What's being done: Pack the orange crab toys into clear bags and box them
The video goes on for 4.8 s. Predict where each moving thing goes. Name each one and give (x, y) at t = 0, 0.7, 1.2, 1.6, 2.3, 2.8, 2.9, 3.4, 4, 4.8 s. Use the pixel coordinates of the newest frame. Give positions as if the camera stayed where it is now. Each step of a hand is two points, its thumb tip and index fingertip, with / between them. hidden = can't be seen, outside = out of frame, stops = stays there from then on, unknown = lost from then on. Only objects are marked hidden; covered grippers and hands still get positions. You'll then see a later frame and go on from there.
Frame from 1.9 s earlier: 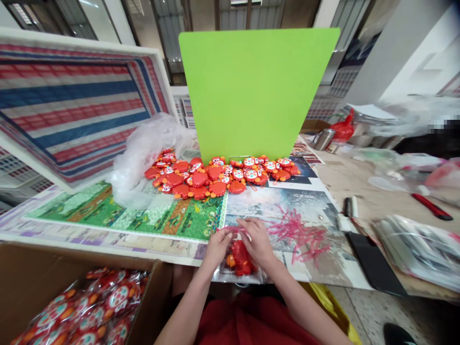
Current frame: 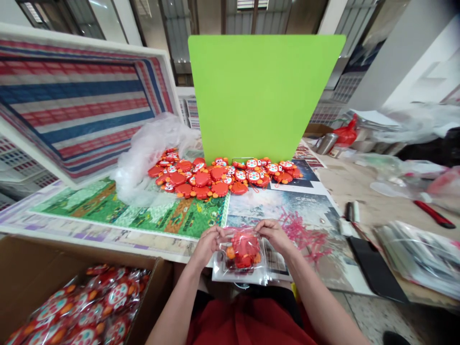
orange crab toy: (239, 188) (237, 188) (244, 205) (252, 222) (254, 221) (243, 245) (244, 239) (240, 258) (240, 256) (240, 251)
right hand: (257, 230)/(256, 232) (237, 199)/(237, 188) unknown

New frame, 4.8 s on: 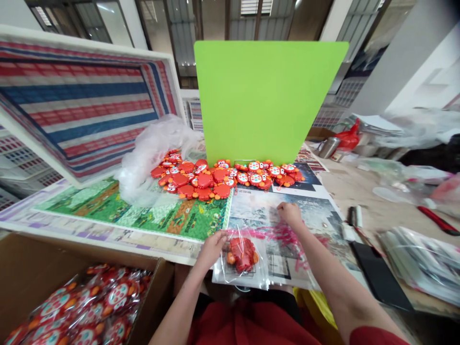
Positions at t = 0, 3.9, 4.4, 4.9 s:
orange crab toy: hidden (265, 176) (259, 215) (262, 221)
right hand: (281, 211)/(278, 210) (264, 181)/(266, 172) (264, 210)/(259, 206) (264, 219)/(263, 209)

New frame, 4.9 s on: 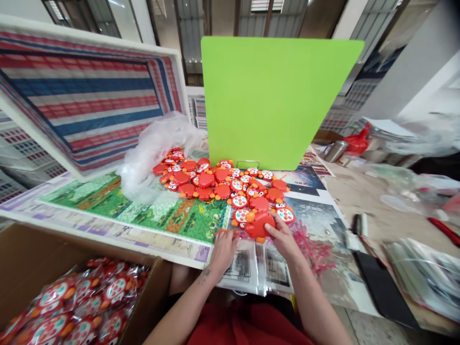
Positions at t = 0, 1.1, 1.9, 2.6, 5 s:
orange crab toy: (262, 224) (239, 261) (241, 267) (242, 260) hidden
left hand: (236, 238)/(237, 231) (238, 239)/(240, 241) (233, 241)/(240, 238) (232, 240)/(231, 242) (240, 248)/(240, 243)
right hand: (264, 222)/(264, 213) (252, 234)/(246, 227) (235, 237)/(227, 227) (315, 227)/(311, 220) (258, 207)/(263, 203)

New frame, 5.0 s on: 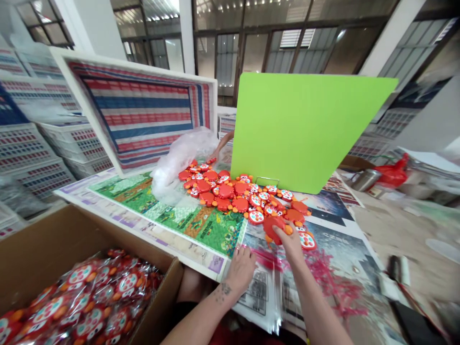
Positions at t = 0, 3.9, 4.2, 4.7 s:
orange crab toy: (275, 228) hidden (277, 244) (292, 245)
left hand: (255, 265)/(255, 260) (229, 181)/(229, 176) (257, 274)/(262, 261) (248, 263)/(246, 256)

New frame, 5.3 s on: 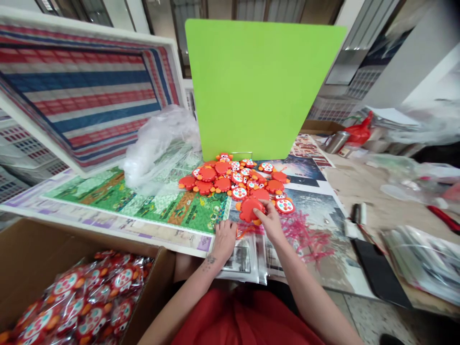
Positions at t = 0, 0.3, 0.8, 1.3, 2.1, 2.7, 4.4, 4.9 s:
orange crab toy: (251, 209) (247, 208) (241, 217) (241, 232) (242, 247) (244, 250) (240, 244) hidden
left hand: (233, 230)/(236, 229) (239, 234)/(242, 228) (241, 234)/(239, 235) (239, 230)/(238, 232) (235, 226)/(235, 229) (236, 230)/(242, 225) (230, 229)/(228, 224) (96, 244)/(89, 225)
right hand: (254, 209)/(257, 202) (250, 208)/(253, 203) (243, 216)/(244, 211) (253, 223)/(250, 221) (251, 221)/(247, 213) (255, 217)/(251, 213) (254, 228)/(257, 228) (275, 206)/(281, 196)

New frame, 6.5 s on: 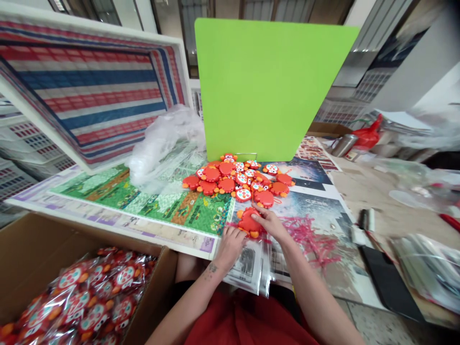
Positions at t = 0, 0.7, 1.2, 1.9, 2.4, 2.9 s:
orange crab toy: (251, 221) (246, 237) (244, 251) (247, 257) (250, 250) (250, 250)
clear plastic bag: (244, 261) (244, 257) (243, 253) (245, 259) (249, 252) (249, 252)
left hand: (247, 239)/(248, 237) (245, 234)/(246, 235) (234, 228)/(230, 221) (239, 235)/(247, 231) (238, 232)/(237, 232) (238, 233)/(237, 233)
right hand: (252, 214)/(250, 205) (260, 228)/(255, 224) (258, 225)/(254, 216) (240, 228)/(231, 217) (288, 207)/(283, 205) (300, 204)/(297, 197)

